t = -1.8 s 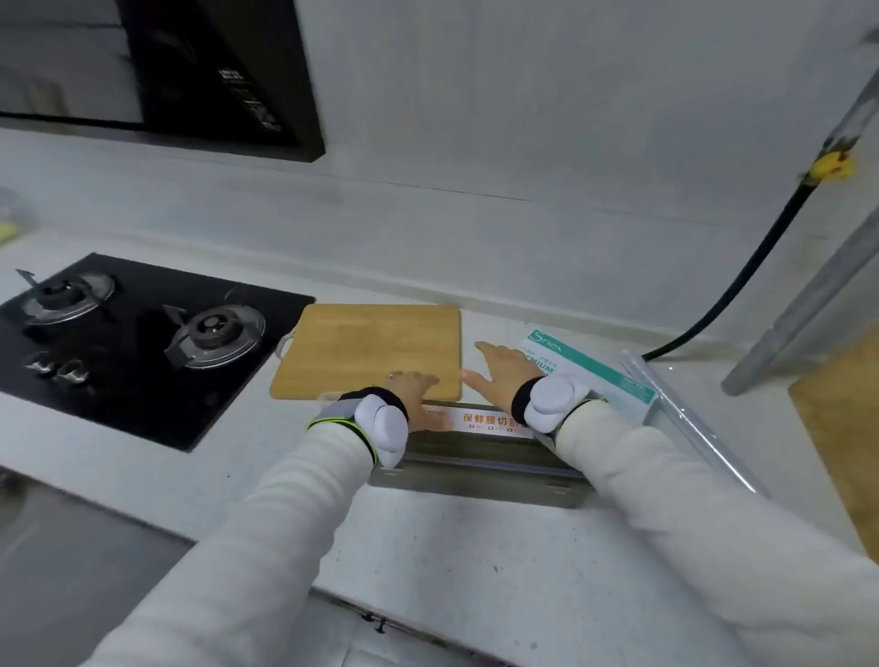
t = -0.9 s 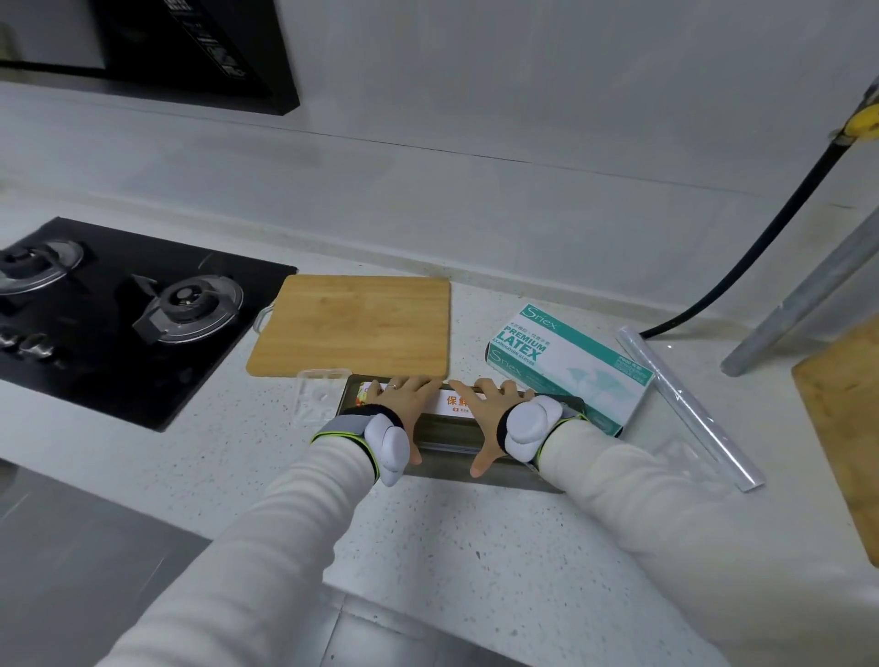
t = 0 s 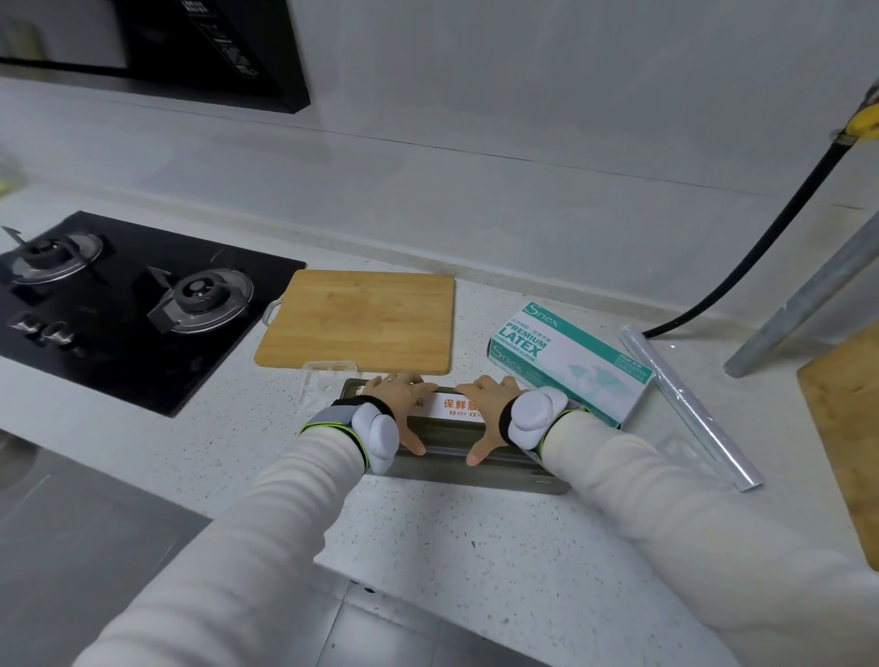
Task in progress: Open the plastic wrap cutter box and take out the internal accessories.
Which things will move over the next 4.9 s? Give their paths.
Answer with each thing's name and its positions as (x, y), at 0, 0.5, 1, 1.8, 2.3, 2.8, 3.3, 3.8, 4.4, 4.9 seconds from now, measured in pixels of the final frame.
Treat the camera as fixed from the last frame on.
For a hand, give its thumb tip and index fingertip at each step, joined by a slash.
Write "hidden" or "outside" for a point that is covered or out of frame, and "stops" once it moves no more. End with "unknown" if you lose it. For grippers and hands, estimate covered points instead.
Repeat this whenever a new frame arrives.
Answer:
left hand: (424, 448)/(436, 385) (425, 434)/(431, 384) (414, 453)/(413, 381) (393, 450)/(402, 377) (397, 366)/(401, 344) (387, 334)/(407, 310) (405, 345)/(413, 321) (399, 362)/(408, 335) (330, 377)/(318, 356) (298, 388)/(269, 388)
right hand: (465, 463)/(458, 390) (459, 442)/(456, 386) (454, 452)/(455, 387) (455, 432)/(449, 375) (462, 385)/(467, 353) (473, 335)/(481, 328) (494, 330)/(486, 327) (494, 342)/(486, 330) (402, 339)/(393, 325) (316, 350)/(316, 336)

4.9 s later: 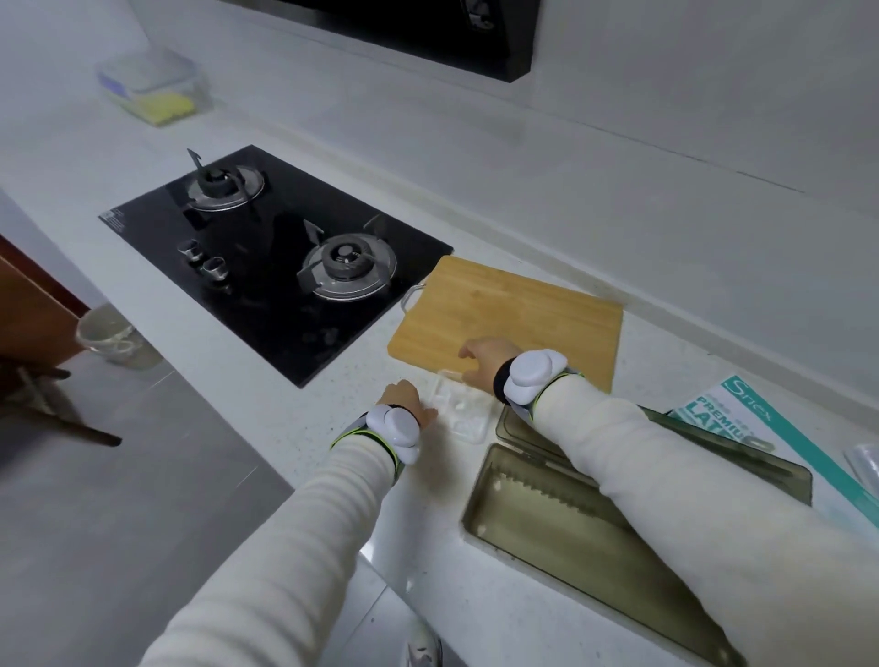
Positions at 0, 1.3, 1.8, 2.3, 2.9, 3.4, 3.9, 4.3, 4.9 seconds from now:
clear plastic roll holder: (461, 407) (445, 396) (480, 416) (506, 488) (496, 484) (499, 480) (500, 479) (499, 481) (496, 472)
left hand: (434, 404)/(401, 390) (418, 376)/(408, 370) (472, 414)/(461, 406) (488, 482)/(486, 467) (480, 484)/(472, 477) (474, 489)/(472, 487) (470, 491)/(471, 487) (470, 485)/(468, 482) (467, 477)/(466, 478)
right hand: (465, 370)/(464, 349) (453, 366)/(443, 350) (483, 371)/(480, 371) (512, 439)/(505, 431) (503, 457)/(493, 448) (508, 458)/(498, 445) (533, 454)/(530, 452) stops

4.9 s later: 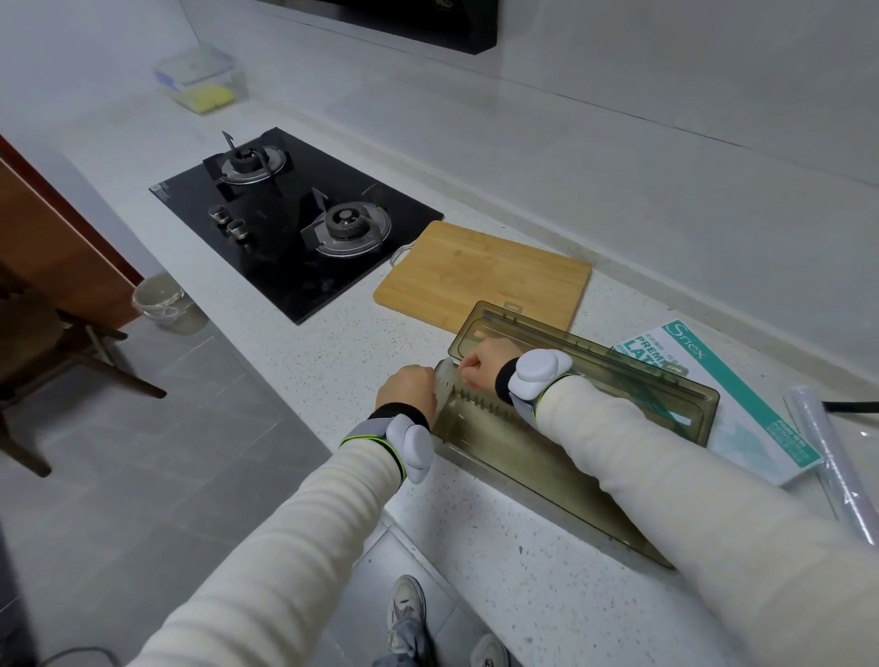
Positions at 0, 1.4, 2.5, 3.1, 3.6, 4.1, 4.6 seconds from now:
translucent olive cutter box with hinged lid: (563, 444) (563, 444) (563, 423) stops
left hand: (417, 388)/(419, 391) (430, 363)/(415, 391) (417, 404)/(412, 407) (413, 400)/(412, 408) (405, 396)/(411, 401) (410, 388)/(409, 388) (409, 386)/(411, 382)
right hand: (471, 366)/(473, 369) (469, 370)/(466, 376) (458, 413)/(457, 418) (439, 430)/(438, 426) stops

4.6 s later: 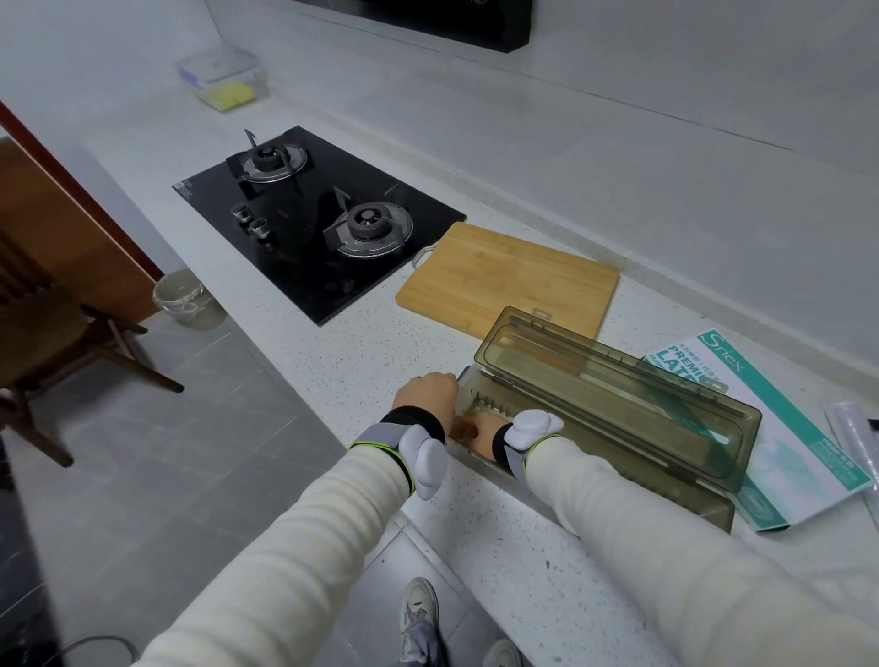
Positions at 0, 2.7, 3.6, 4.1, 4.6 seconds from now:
left hand: (435, 393)/(437, 389) (455, 384)/(448, 381) (459, 389)/(452, 380) (449, 391)/(446, 394) (464, 389)/(447, 402)

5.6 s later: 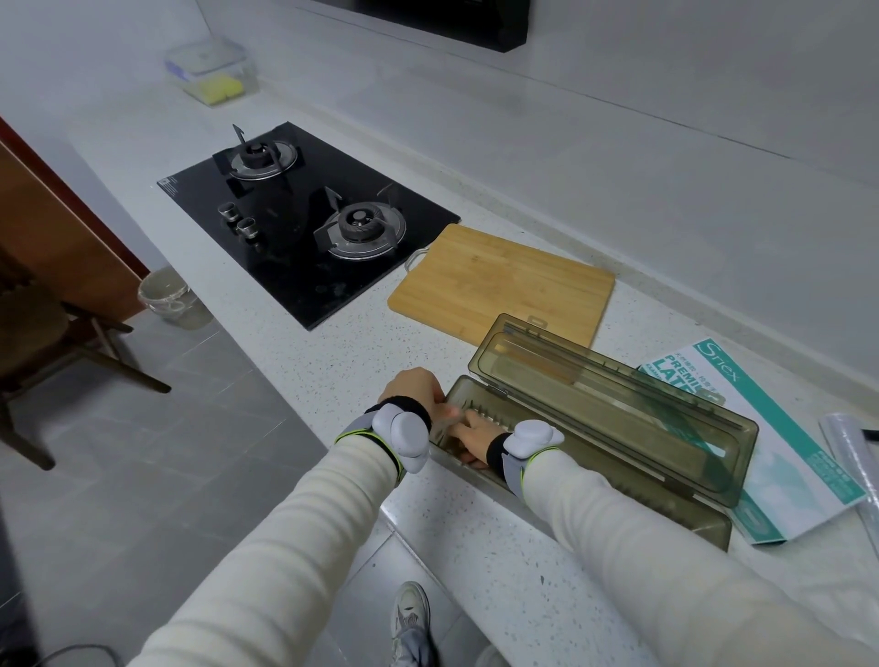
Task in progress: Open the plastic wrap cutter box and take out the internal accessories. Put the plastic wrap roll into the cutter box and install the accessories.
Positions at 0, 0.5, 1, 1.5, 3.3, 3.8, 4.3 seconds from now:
plastic wrap roll: (856, 461) (856, 461) (856, 461) (856, 461) (856, 461) (856, 461) outside
left hand: (451, 409)/(437, 409) (456, 409)/(438, 413) (410, 401)/(420, 409) (441, 420)/(431, 424) outside/(866, 582) (868, 610)/(840, 579) (803, 586)/(784, 574)
right hand: (447, 426)/(458, 424) (445, 429)/(453, 452) (484, 439)/(485, 453) (469, 419)/(466, 426) outside outside outside

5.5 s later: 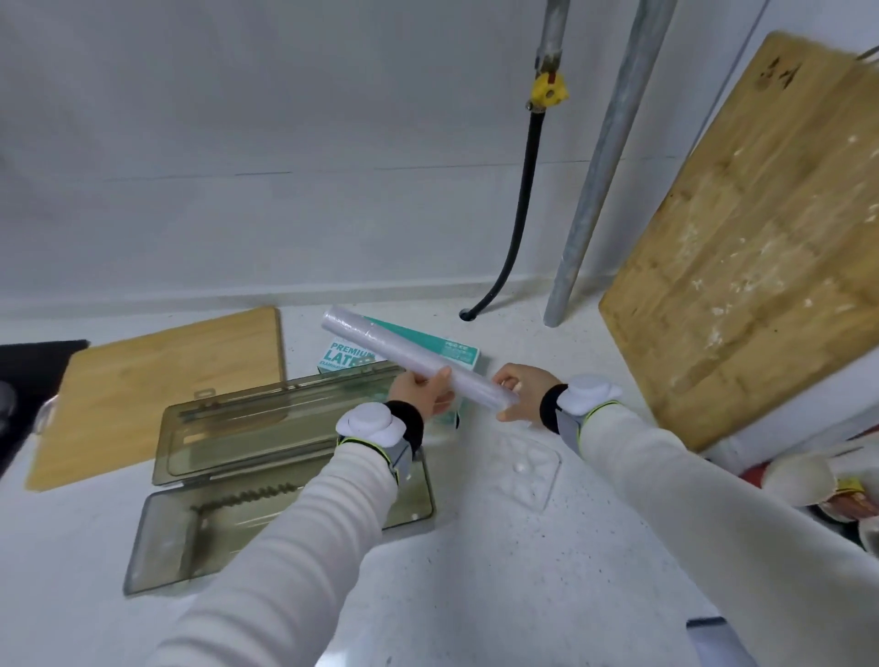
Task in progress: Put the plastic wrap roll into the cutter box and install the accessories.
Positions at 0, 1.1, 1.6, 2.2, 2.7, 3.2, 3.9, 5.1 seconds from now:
translucent olive cutter box with hinged lid: (282, 479) (282, 479) (282, 479) (282, 479) (302, 475) stops
plastic wrap roll: (426, 362) (306, 452) (336, 465) (339, 466) (353, 472) (329, 480) (326, 486) (321, 506)
left hand: (452, 370)/(447, 383) (191, 486)/(174, 435) (223, 502)/(225, 487) (208, 482)/(209, 486) (160, 466)/(160, 455) (153, 497)/(133, 535) (152, 498)/(135, 530) (154, 498)/(140, 531)
right hand: (499, 417)/(497, 386) (326, 475)/(330, 441) (345, 486)/(350, 455) (341, 483)/(346, 461) (360, 481)/(363, 461) (337, 487)/(340, 463) (339, 493)/(338, 469) (344, 517)/(348, 496)

